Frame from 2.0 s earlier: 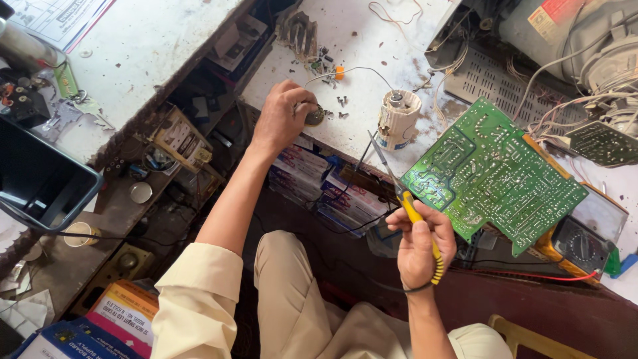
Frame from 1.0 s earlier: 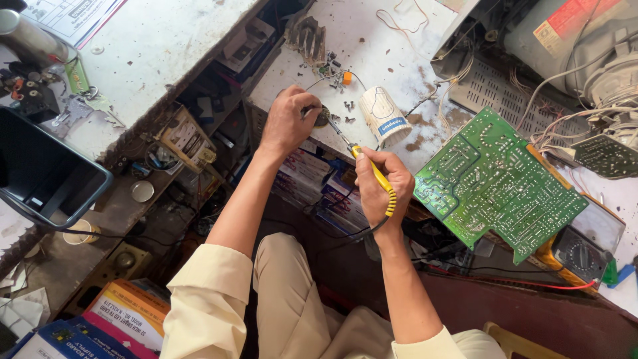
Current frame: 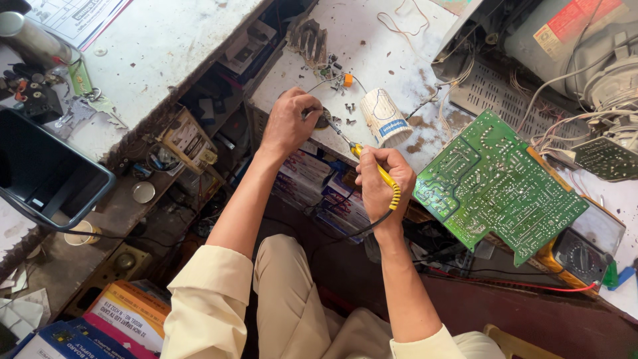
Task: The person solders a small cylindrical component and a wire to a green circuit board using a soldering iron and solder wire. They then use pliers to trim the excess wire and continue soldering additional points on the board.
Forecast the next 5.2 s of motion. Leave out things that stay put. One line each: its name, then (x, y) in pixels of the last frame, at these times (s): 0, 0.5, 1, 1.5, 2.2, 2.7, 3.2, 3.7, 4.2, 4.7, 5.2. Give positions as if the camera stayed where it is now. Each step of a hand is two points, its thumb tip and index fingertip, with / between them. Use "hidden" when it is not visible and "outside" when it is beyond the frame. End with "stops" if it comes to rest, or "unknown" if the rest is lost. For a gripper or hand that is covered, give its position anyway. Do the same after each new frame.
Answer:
yellow soldering iron: (360, 154) (372, 151) (392, 154) (385, 157) (359, 152) (356, 150) (358, 148) (384, 153) (509, 232) (520, 268) (502, 266)
left hand: (319, 113)/(319, 108) (321, 108)/(322, 103) (318, 91)/(322, 90) (309, 103)/(309, 102) (308, 108)/(313, 105) (307, 110)/(311, 109) (307, 110)/(312, 108) (309, 101)/(313, 97) (380, 99)/(376, 97) (386, 93)/(388, 89) (363, 123)/(341, 92)
right hand: (367, 150)/(363, 154) (382, 148)/(377, 153) (402, 153)/(396, 157) (395, 159)/(392, 158) (366, 151)/(363, 152) (364, 148)/(360, 153) (367, 142)/(362, 154) (398, 150)/(389, 158) (537, 242)/(521, 233) (547, 278)/(532, 268) (527, 274)/(514, 264)

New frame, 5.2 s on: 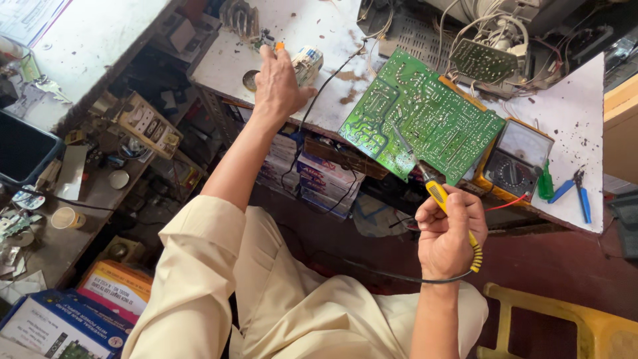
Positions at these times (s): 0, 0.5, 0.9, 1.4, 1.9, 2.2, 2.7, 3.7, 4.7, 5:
yellow soldering iron: (438, 194) (446, 199) (440, 198) (441, 197) (445, 197) (436, 198) (445, 206) (427, 206) (419, 204) (416, 203)
white cylindrical solder spool with blue label: (306, 66) (293, 54) (283, 102) (301, 88) (342, 96) stops
thin solder wire: hidden (262, 123) (250, 156) (271, 147) (318, 151) (326, 150) (340, 146) stops
left hand: (310, 93)/(284, 66) (290, 74)/(276, 78) (287, 112)/(260, 119) (305, 107)/(283, 113) (325, 96)/(314, 80) (336, 138)/(346, 132) (369, 162)/(374, 155) (375, 155)/(370, 160) stops
right hand: (458, 197)/(448, 191) (466, 204)/(457, 198) (460, 201)/(452, 197) (461, 200)/(453, 196) (464, 200)/(456, 197) (455, 201)/(448, 198) (465, 210)/(458, 207) (430, 210)/(433, 207) (429, 205)/(427, 207) (426, 205)/(423, 210)

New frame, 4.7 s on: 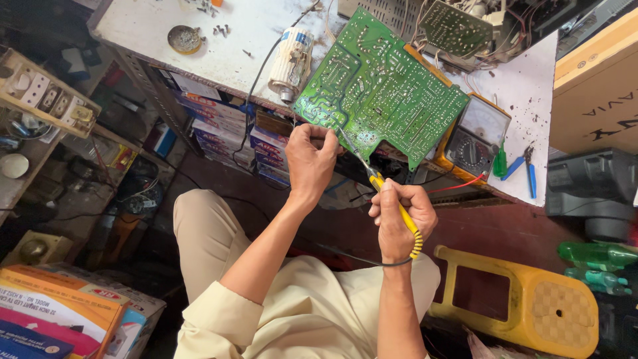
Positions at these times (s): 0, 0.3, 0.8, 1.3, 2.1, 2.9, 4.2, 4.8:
yellow soldering iron: (379, 183) (375, 183) (370, 183) (375, 183) (383, 183) (406, 190) (376, 173) (367, 175)
thin solder wire: (295, 121) (294, 120) (294, 121) (293, 121) (293, 119) (287, 108) (267, 119) (268, 119)
left hand: (333, 129)/(328, 135) (333, 129)/(328, 135) (332, 128)/(330, 134) (332, 127)/(330, 133) (331, 127)/(327, 133) (326, 121)/(316, 126) (327, 114)/(325, 109) (331, 115)/(326, 112)
right hand: (389, 185)/(387, 187) (386, 184)/(383, 190) (375, 184)/(374, 190) (387, 184)/(384, 194) (395, 183)/(391, 196) (419, 190)/(412, 201) (387, 171)/(383, 181) (371, 175)/(371, 183)

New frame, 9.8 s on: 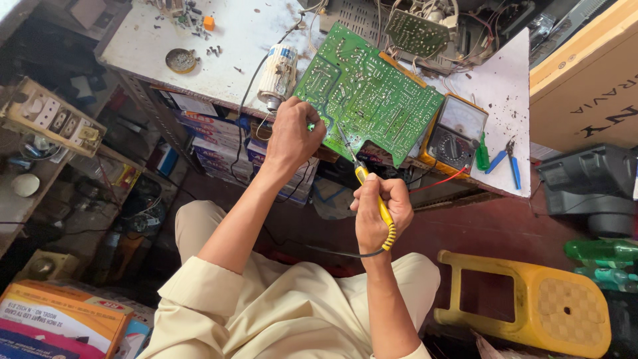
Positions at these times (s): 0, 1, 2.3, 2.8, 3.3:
yellow soldering iron: (363, 176) (387, 183) (315, 166) (63, 28) hidden
white cylindrical solder spool with blue label: (277, 75) (277, 69) (252, 30) stops
thin solder wire: (259, 129) (268, 131) (249, 74) stops
left hand: (321, 123)/(313, 122) (281, 82)/(252, 77) (245, 122)/(253, 142) (69, 44)/(73, 35) (94, 23)/(100, 20)
right hand: (371, 176)/(369, 190) (397, 186)/(394, 193) (303, 176)/(312, 167) (249, 182)/(253, 170) (294, 206)/(296, 202)

